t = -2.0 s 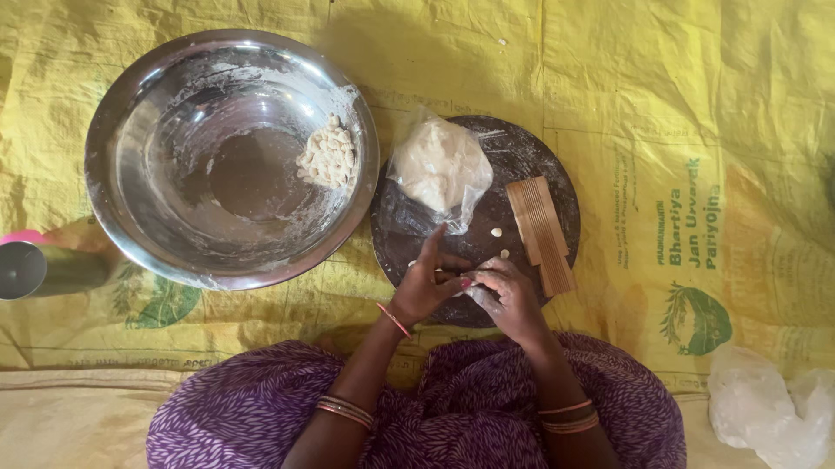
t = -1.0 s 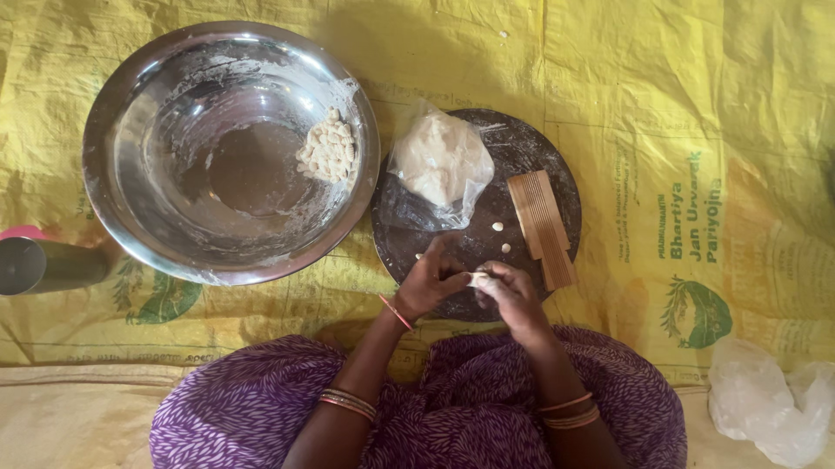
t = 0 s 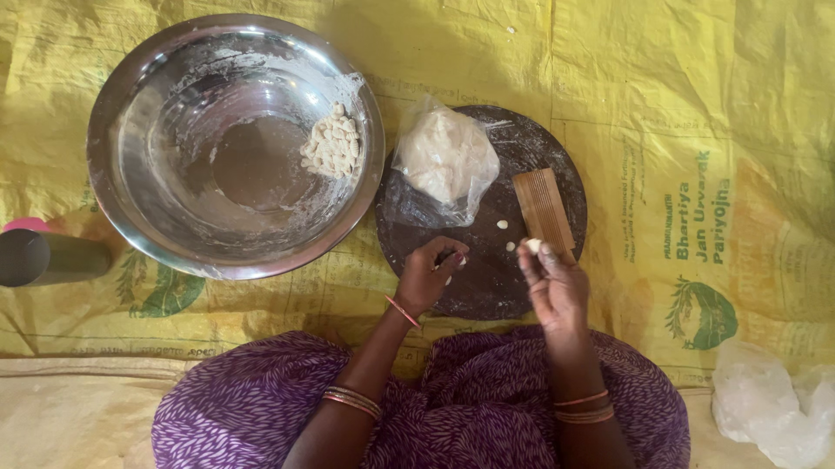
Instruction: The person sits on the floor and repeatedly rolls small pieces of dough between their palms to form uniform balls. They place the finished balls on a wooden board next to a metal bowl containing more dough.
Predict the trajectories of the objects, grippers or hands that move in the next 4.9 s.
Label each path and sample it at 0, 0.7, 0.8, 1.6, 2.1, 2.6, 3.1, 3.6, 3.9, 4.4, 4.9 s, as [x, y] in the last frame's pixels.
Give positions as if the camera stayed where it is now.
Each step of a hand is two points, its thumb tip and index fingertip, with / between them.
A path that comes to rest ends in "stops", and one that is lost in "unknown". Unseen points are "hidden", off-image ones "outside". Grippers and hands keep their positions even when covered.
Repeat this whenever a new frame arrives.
dough rope: [454, 268] [459, 264] [458, 264] [458, 265] [449, 273] [458, 275] [456, 272] [459, 257] [450, 253] [450, 238] [443, 247]
small dough ball: [532, 245] [527, 251] [524, 251] [528, 254] [534, 256] [525, 256] [516, 257] stops
small dough ball: hidden hidden hidden hidden hidden hidden hidden [478, 256] [526, 237] [525, 242] [554, 254]
left hand: [461, 257]/[464, 250] [461, 255]/[464, 248] [461, 256]/[464, 248] [462, 255]/[464, 247] [454, 252]/[462, 240] [467, 260]/[451, 221] [465, 259]/[468, 243] [458, 257]/[461, 253] [451, 247]/[458, 251] [449, 245]/[454, 218] [443, 256]/[443, 227]
right hand: [547, 246]/[543, 245] [545, 245]/[531, 248] [549, 246]/[531, 251] [533, 249]/[527, 250] [536, 253]/[543, 249] [491, 267]/[493, 249] [467, 267]/[472, 256] [476, 260]/[476, 250] [522, 238]/[523, 228] [523, 245]/[523, 237] [558, 248]/[549, 243]

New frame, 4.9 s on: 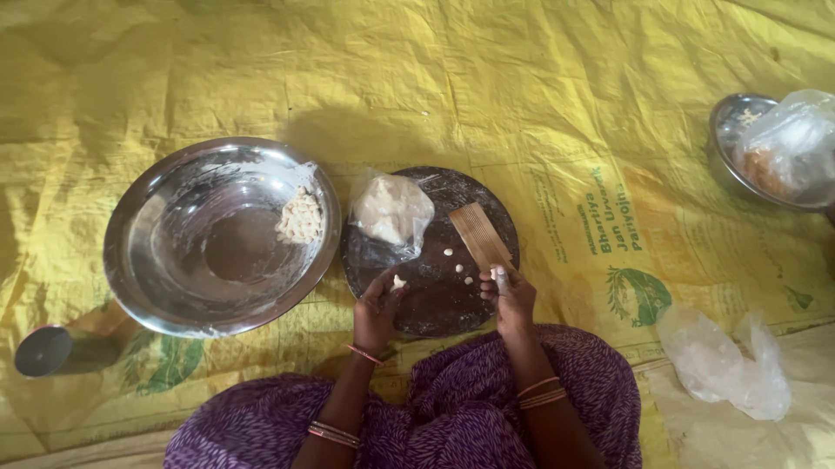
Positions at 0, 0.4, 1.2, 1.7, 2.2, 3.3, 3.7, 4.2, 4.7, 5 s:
dough rope: [398, 283] [381, 287] [396, 311] [418, 319] [418, 331] [396, 322] [396, 318] stops
small dough ball: [496, 272] [497, 277] [473, 295] [460, 296] stops
small dough ball: hidden hidden hidden hidden hidden [458, 288] [458, 290] [496, 246] [480, 264] [472, 269]
left hand: [400, 290]/[394, 266] [382, 293]/[380, 280] [396, 312]/[402, 300] [417, 323]/[402, 289] [417, 332]/[403, 298] [393, 298]/[404, 291] [392, 295]/[403, 289] stops
right hand: [498, 267]/[491, 266] [500, 275]/[495, 269] [484, 287]/[482, 283] [430, 328]/[424, 303] [424, 337]/[419, 324] [473, 286]/[463, 287] [462, 291]/[463, 282] [507, 256]/[506, 240] [488, 266]/[482, 256] [475, 272]/[475, 267]

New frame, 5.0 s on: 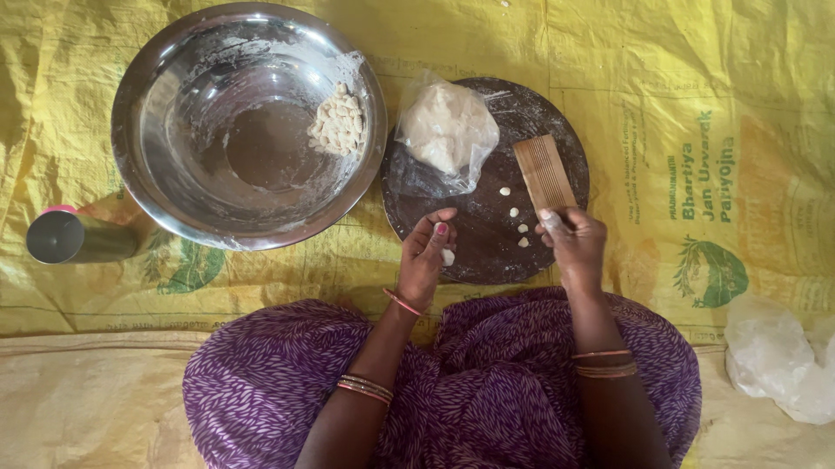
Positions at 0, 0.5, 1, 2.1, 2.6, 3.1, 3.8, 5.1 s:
dough rope: [447, 254] [451, 256] [465, 269] [461, 264] [467, 233] [457, 238] stops
small dough ball: [545, 215] [485, 198] stops
small dough ball: hidden hidden hidden [497, 253] [510, 225] [427, 269] [429, 269] [492, 255]
left hand: [444, 225]/[455, 216] [457, 237]/[459, 223] [478, 260]/[462, 218] [472, 254]/[472, 229] [463, 237]/[469, 223] [380, 218]/[435, 197] [379, 218]/[439, 196] [427, 217]/[433, 217]
right hand: [542, 215]/[543, 209] [524, 215]/[520, 197] [472, 270]/[467, 250] [499, 252]/[497, 252] [522, 230]/[514, 223] [459, 321]/[436, 281] [456, 308]/[439, 268] [484, 256]/[489, 250]

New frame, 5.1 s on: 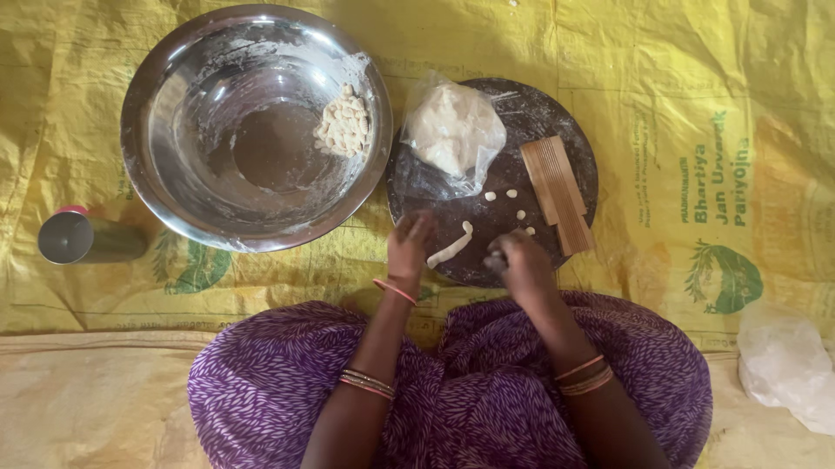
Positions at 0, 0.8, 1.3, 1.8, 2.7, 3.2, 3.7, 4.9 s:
dough rope: [451, 248] [473, 251] [472, 250] [447, 235] [414, 240] [414, 240] [414, 240] [466, 245]
small dough ball: [497, 255] [505, 205] stops
small dough ball: hidden hidden hidden [472, 268] [439, 262] [439, 266] [439, 271] [510, 236]
left hand: [432, 216]/[438, 216] [469, 249]/[471, 251] [477, 253]/[485, 258] [450, 231]/[466, 242] [390, 227]/[456, 218] [410, 235]/[468, 230] [397, 227]/[461, 221] [468, 243]/[465, 239]
right hand: [488, 256]/[494, 250] [481, 259]/[469, 269] [486, 257]/[475, 265] [473, 267]/[463, 272] [471, 291]/[443, 255] [461, 295]/[444, 255] [448, 291]/[437, 276] [492, 252]/[477, 260]

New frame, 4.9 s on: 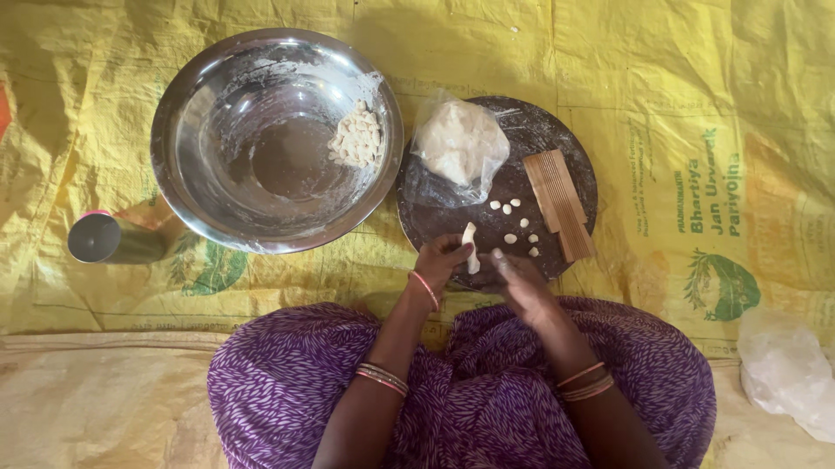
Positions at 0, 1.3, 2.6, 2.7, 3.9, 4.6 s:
dough rope: [470, 248] [450, 237] [447, 213] [447, 213] [439, 217] [439, 217]
small dough ball: hidden [470, 276] [459, 285] [464, 277] hidden [482, 260]
left hand: [472, 246]/[469, 242] [457, 235]/[471, 243] [437, 220]/[452, 222] [432, 218]/[454, 223] [489, 267]/[500, 279] [467, 238]/[486, 266]
right hand: [495, 255]/[481, 263] [478, 282]/[467, 279] [462, 285]/[462, 282] [476, 274]/[472, 273] [516, 270]/[498, 223] [486, 266]/[484, 253]

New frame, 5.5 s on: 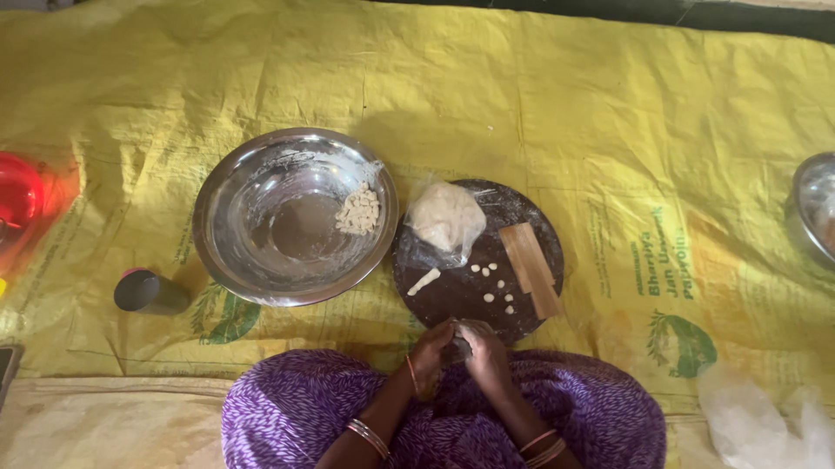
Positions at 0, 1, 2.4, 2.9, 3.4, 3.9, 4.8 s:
small dough ball: hidden [471, 347] [453, 315] [451, 322] [496, 306] [544, 296] [543, 304]
left hand: [453, 326]/[460, 323] [461, 355]/[460, 348] [445, 305]/[459, 311] [451, 321]/[452, 320] [438, 282]/[433, 273] [424, 299]/[423, 292] [420, 284]/[420, 284]
right hand: [464, 338]/[459, 322] [472, 345]/[469, 336] [465, 320]/[454, 320] [460, 324]/[451, 331] [514, 309]/[494, 304] [557, 300]/[541, 296] [548, 311]/[545, 295]

